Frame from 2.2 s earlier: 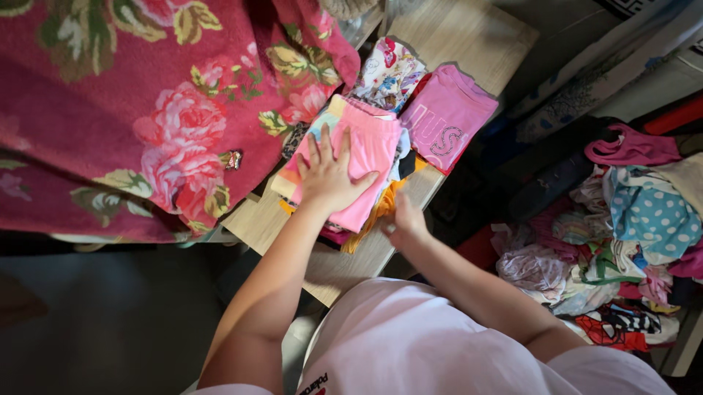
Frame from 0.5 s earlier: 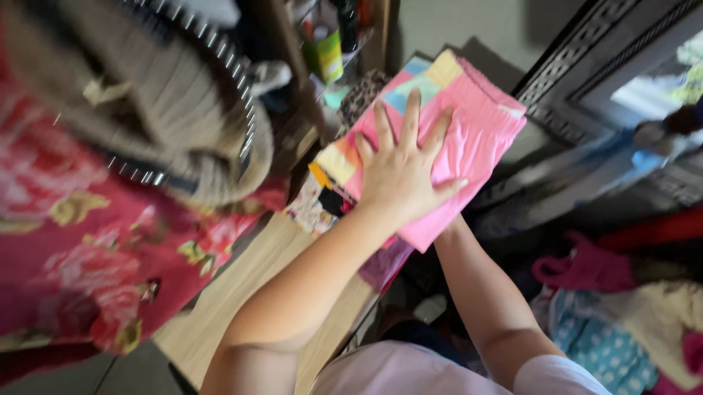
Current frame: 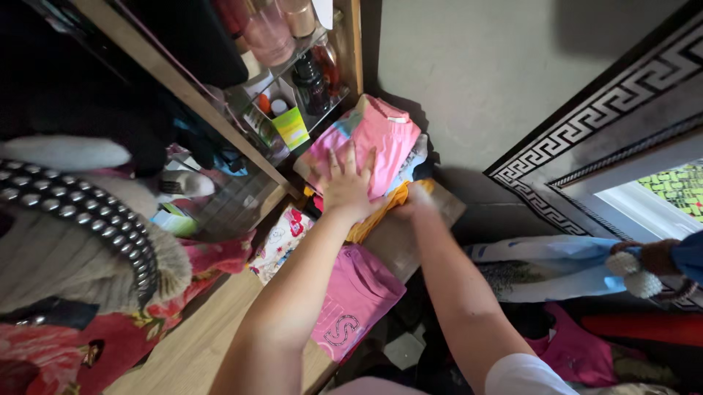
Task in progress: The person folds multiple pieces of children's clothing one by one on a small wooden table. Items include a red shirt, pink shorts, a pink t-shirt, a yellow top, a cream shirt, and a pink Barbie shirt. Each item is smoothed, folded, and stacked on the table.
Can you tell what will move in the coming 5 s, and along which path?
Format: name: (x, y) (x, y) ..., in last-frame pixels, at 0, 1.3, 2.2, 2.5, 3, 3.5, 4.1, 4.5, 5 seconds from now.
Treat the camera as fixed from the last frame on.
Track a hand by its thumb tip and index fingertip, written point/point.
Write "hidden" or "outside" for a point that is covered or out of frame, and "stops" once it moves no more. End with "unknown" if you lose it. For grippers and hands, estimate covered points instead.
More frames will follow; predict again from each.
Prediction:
stack of folded clothes with pink shorts on top: (365, 154) (361, 158) (387, 165) stops
cream-yellow printed children's garment: (626, 390) (626, 390) (626, 390) outside outside outside outside outside outside
left hand: (389, 203)/(375, 145) (359, 203)/(341, 159) outside outside outside outside outside outside outside
right hand: (400, 173)/(384, 170) (356, 191)/(371, 160) outside/(505, 385) outside outside outside outside outside (343, 343)/(320, 348)

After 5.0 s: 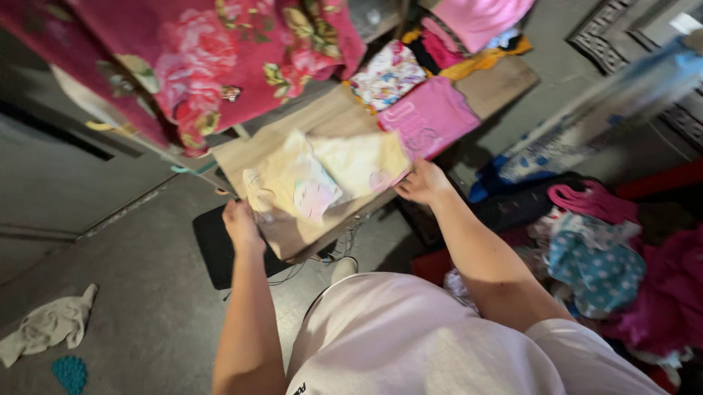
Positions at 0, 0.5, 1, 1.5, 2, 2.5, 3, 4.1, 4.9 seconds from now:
cream-yellow printed children's garment: (326, 176) (308, 181) (307, 173) (311, 177) (304, 180) (302, 184) (293, 183) stops
left hand: (239, 195)/(238, 191) (269, 205)/(243, 193) (269, 218)/(263, 183) (237, 177)/(230, 169) (271, 194)/(254, 184) (296, 209)/(262, 180) (257, 148)/(250, 136) (284, 197)/(270, 186) (244, 164)/(218, 140)
right hand: (417, 150)/(395, 154) (345, 176)/(346, 158) (298, 196)/(289, 180) (288, 177)/(278, 166) (287, 171)/(278, 161) (268, 143)/(266, 141) (254, 129)/(259, 130) (269, 123)/(265, 117) (266, 126)/(262, 121)

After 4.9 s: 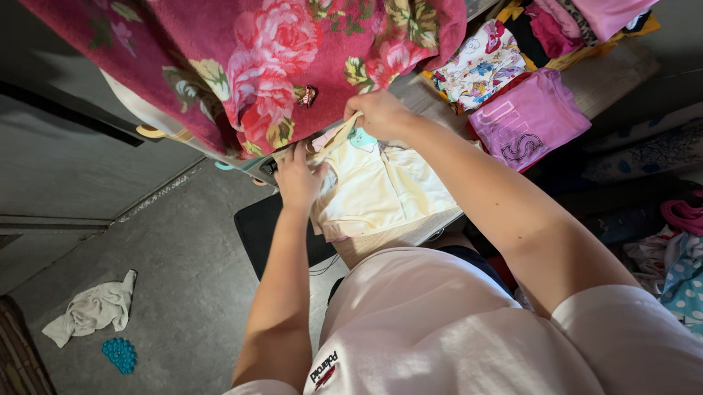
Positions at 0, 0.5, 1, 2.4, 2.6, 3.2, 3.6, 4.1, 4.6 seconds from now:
cream-yellow printed children's garment: (376, 187) (384, 192) (377, 185) (380, 191) (392, 182) (407, 187) (418, 183) (465, 166) (409, 179)
left hand: (328, 164)/(302, 137) (334, 163)/(326, 139) (299, 182)/(302, 180) (313, 180)/(318, 172) (326, 212)/(338, 196) (395, 217)/(386, 179) (398, 214)/(389, 176) (440, 178)/(431, 151) (364, 188)/(351, 163)
right hand: (355, 123)/(350, 117) (355, 140)/(352, 129) (354, 136)/(349, 119) (376, 148)/(370, 140) (390, 200)/(380, 191) (466, 179)/(496, 159) (475, 174)/(477, 166) (520, 146)/(521, 135) (411, 174)/(411, 156)

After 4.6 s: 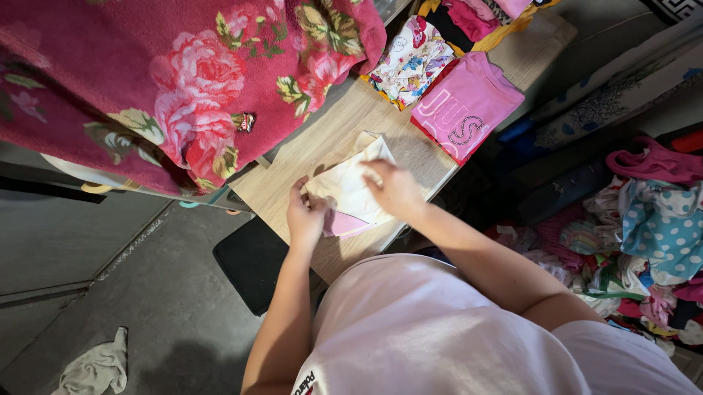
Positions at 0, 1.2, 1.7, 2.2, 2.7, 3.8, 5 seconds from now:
cream-yellow printed children's garment: (351, 189) (465, 177) (594, 107) (557, 22) (554, 28) (549, 43) (549, 43)
hot pink Barbie shirt: hidden outside outside outside outside outside (553, 257)
left hand: (323, 202)/(306, 181) (471, 211)/(475, 207) (521, 74)/(525, 67) (488, 43)/(498, 15) (546, 63)/(552, 31) (521, 244)/(531, 221) outside
right hand: (362, 180)/(358, 163) (509, 179)/(464, 175) (600, 119)/(577, 105) (565, 40)/(555, 33) (550, 63)/(553, 61) (701, 275)/(702, 267) outside

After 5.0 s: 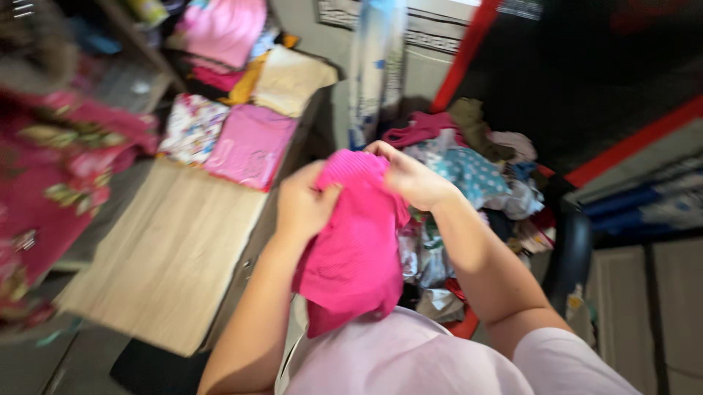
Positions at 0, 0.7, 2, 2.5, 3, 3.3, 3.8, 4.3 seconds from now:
hot pink Barbie shirt: (351, 241) (206, 241) (206, 246) (196, 251) (211, 248) (213, 245) (201, 246) (216, 255)
left hand: (345, 181)/(341, 166) (66, 252)/(71, 263) (160, 296)/(162, 295) (181, 275)/(169, 257) (232, 266)/(199, 238) (236, 260)/(206, 231) (191, 256)/(190, 252) (145, 279)/(130, 269)
right hand: (372, 169)/(358, 165) (231, 192)/(231, 190) (211, 210)/(210, 194) (214, 238)/(201, 223) (233, 218)/(241, 217) (240, 216)/(248, 214) (214, 244)/(208, 225) (166, 218)/(169, 196)

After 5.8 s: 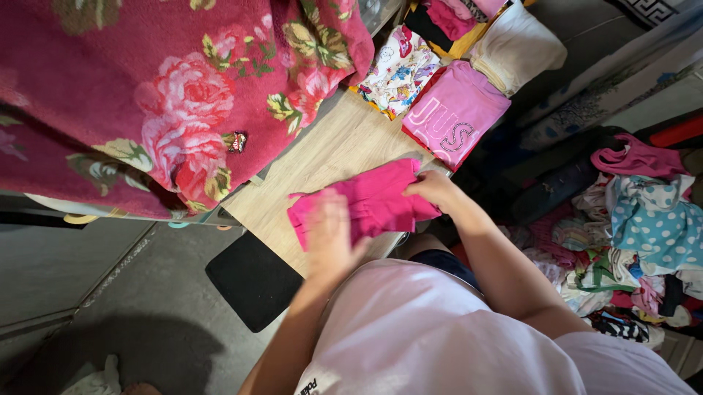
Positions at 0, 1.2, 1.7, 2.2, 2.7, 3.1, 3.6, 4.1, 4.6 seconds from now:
hot pink Barbie shirt: (365, 203) (322, 203) (336, 193) (338, 194) (337, 203) (344, 201) (348, 190) (345, 189) (363, 174)
left hand: (367, 240)/(338, 195) (304, 207)/(309, 193) (347, 204)/(313, 185) (349, 214)/(327, 188) (313, 212)/(312, 212) (319, 204)/(316, 207) (324, 197)/(310, 180) (344, 193)/(302, 177) (338, 153)/(328, 146)
right hand: (406, 192)/(408, 186) (348, 205)/(345, 193) (357, 196)/(361, 191) (357, 159)/(345, 155) (350, 160)/(344, 163) (358, 169)/(363, 172) (371, 141)/(376, 132) (365, 197)/(387, 168) (384, 163)/(389, 154)

